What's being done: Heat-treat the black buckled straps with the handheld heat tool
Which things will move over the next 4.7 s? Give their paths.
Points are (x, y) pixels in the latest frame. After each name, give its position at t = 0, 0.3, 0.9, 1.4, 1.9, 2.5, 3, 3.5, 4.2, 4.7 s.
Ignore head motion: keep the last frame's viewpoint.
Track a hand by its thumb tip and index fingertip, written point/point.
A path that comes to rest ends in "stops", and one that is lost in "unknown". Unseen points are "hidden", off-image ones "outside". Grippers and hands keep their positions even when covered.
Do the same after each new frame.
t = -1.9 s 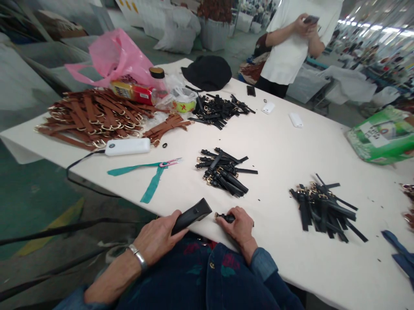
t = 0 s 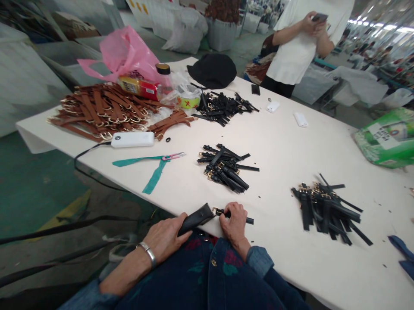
black handheld heat tool: (195, 220) (193, 220) (192, 216) (203, 214) (205, 211) (205, 213) (207, 212) (213, 211) (220, 206) (210, 214)
black strap with gold buckle: (231, 215) (230, 215) (230, 215) (233, 215) (232, 216) (233, 216) (235, 216) stops
left hand: (190, 232)/(186, 224) (188, 232)/(186, 225) (187, 230)/(185, 223) (199, 225)/(196, 217) (202, 222)/(198, 213) (200, 224)/(198, 214) (204, 223)/(200, 214) (209, 220)/(206, 211) (214, 217)/(209, 207) (206, 224)/(202, 216)
right hand: (225, 215)/(226, 214) (223, 211)/(225, 214) (217, 211)/(225, 214) (225, 217)/(224, 213) (227, 215)/(227, 217) (228, 208)/(227, 210) (232, 213)/(230, 210) (233, 219)/(233, 214) stops

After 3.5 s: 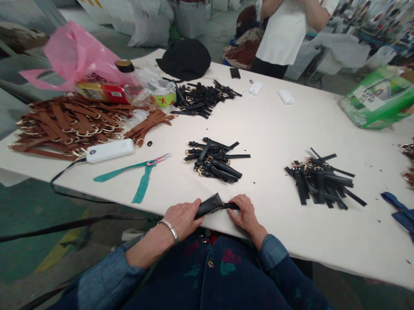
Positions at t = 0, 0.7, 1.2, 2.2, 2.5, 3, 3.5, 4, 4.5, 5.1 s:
black handheld heat tool: (206, 207) (214, 201) (203, 210) (215, 209) (219, 209) (217, 209) (215, 210) (212, 201) (206, 206) (205, 208)
left hand: (204, 217)/(199, 209) (208, 213)/(202, 204) (201, 222)/(196, 214) (210, 220)/(208, 210) (214, 217)/(213, 211) (210, 218)/(208, 210) (211, 221)/(209, 212) (210, 212)/(203, 203) (205, 217)/(198, 209) (205, 220)/(197, 212)

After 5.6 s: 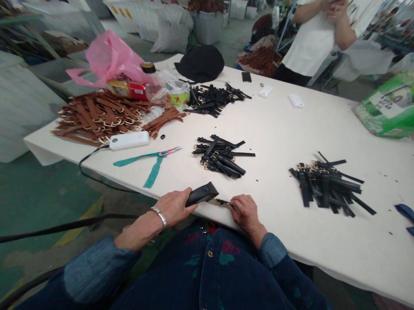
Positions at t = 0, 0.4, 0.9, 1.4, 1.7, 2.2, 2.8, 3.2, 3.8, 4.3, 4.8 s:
black handheld heat tool: (200, 195) (201, 207) (217, 202) (205, 208) (219, 201) (211, 203) (210, 199) (218, 200) (202, 210) stops
black strap with gold buckle: (230, 203) (231, 207) (236, 208) (234, 207) (236, 207) (238, 208) (237, 208) (237, 208) (231, 207) (230, 209) (229, 210)
left hand: (197, 206)/(190, 200) (198, 218)/(193, 210) (213, 212)/(207, 204) (202, 219)/(197, 212) (217, 211)/(211, 202) (208, 213)/(202, 206) (207, 208)/(200, 203) (217, 208)/(210, 200) (199, 220)/(195, 213) stops
right hand: (232, 207)/(230, 207) (232, 212)/(230, 211) (233, 212)/(233, 211) (233, 211)/(232, 204) (233, 211)/(232, 203) (233, 211)/(234, 206) (234, 211)/(235, 207) (233, 213)/(233, 204) (229, 214)/(228, 206) (226, 213)/(228, 209) (226, 213)/(225, 207)

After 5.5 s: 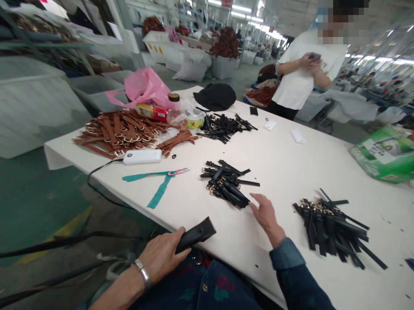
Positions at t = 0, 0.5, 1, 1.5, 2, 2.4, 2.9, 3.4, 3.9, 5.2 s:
black handheld heat tool: (195, 235) (189, 240) (192, 227) (199, 233) (210, 232) (211, 232) (224, 232) (219, 232) (207, 222) (212, 234)
black strap with gold buckle: hidden (233, 189) (224, 232) (229, 233) (234, 236) (239, 239) (241, 238) (240, 238) (233, 232) (239, 241)
left hand: (189, 249)/(185, 240) (181, 253)/(180, 246) (187, 241)/(183, 235) (195, 244)/(191, 236) (206, 243)/(201, 237) (208, 242)/(202, 236) (221, 242)/(217, 232) (217, 244)/(212, 235) (203, 234)/(196, 228) (210, 244)/(204, 237)

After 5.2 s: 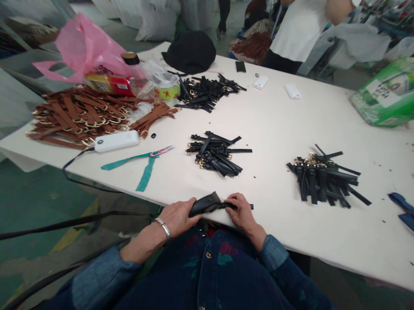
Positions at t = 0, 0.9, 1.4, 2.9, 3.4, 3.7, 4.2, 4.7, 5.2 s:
black handheld heat tool: (203, 205) (198, 207) (203, 206) (204, 204) (200, 209) (208, 199) (202, 206) (202, 206) (214, 207)
left hand: (201, 214)/(196, 208) (194, 219)/(191, 211) (201, 217)/(196, 210) (202, 214)/(196, 208) (197, 219)/(191, 213) (204, 210)/(197, 204) (197, 217)/(193, 209) (200, 217)/(194, 209) (209, 216)/(206, 207)
right hand: (227, 208)/(223, 202) (224, 203)/(223, 206) (221, 198)/(221, 201) (229, 209)/(227, 203) (230, 209)/(228, 203) (229, 209)/(227, 203) (229, 208)/(227, 202) (229, 210)/(227, 203) (233, 213)/(232, 195)

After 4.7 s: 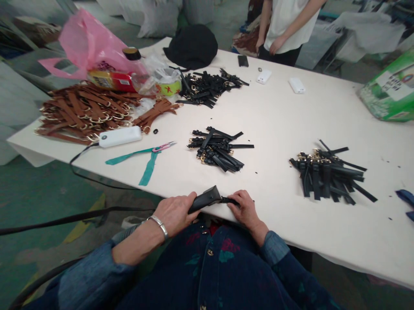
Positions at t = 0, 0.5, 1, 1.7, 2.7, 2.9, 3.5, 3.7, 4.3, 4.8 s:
black handheld heat tool: (203, 200) (215, 201) (219, 197) (216, 192) (202, 194) (200, 195) (197, 201) (197, 199) (199, 199) (185, 199)
black strap with gold buckle: (232, 201) (237, 202) (237, 201) (237, 200) (233, 200) (232, 201) (228, 200) (227, 199) (228, 200) (291, 162)
left hand: (201, 210)/(195, 203) (210, 210)/(207, 201) (215, 207)/(212, 197) (212, 202)/(206, 194) (201, 205)/(194, 199) (199, 204)/(192, 199) (197, 210)/(190, 206) (195, 210)/(189, 206) (196, 208)/(191, 204) (180, 211)/(176, 207)
right hand: (230, 205)/(228, 198) (234, 207)/(233, 190) (234, 205)/(234, 189) (233, 205)/(233, 190) (232, 205)/(231, 196) (230, 206)/(231, 198) (225, 205)/(227, 199) (223, 204)/(224, 198) (224, 203)/(224, 197) (291, 164)/(301, 155)

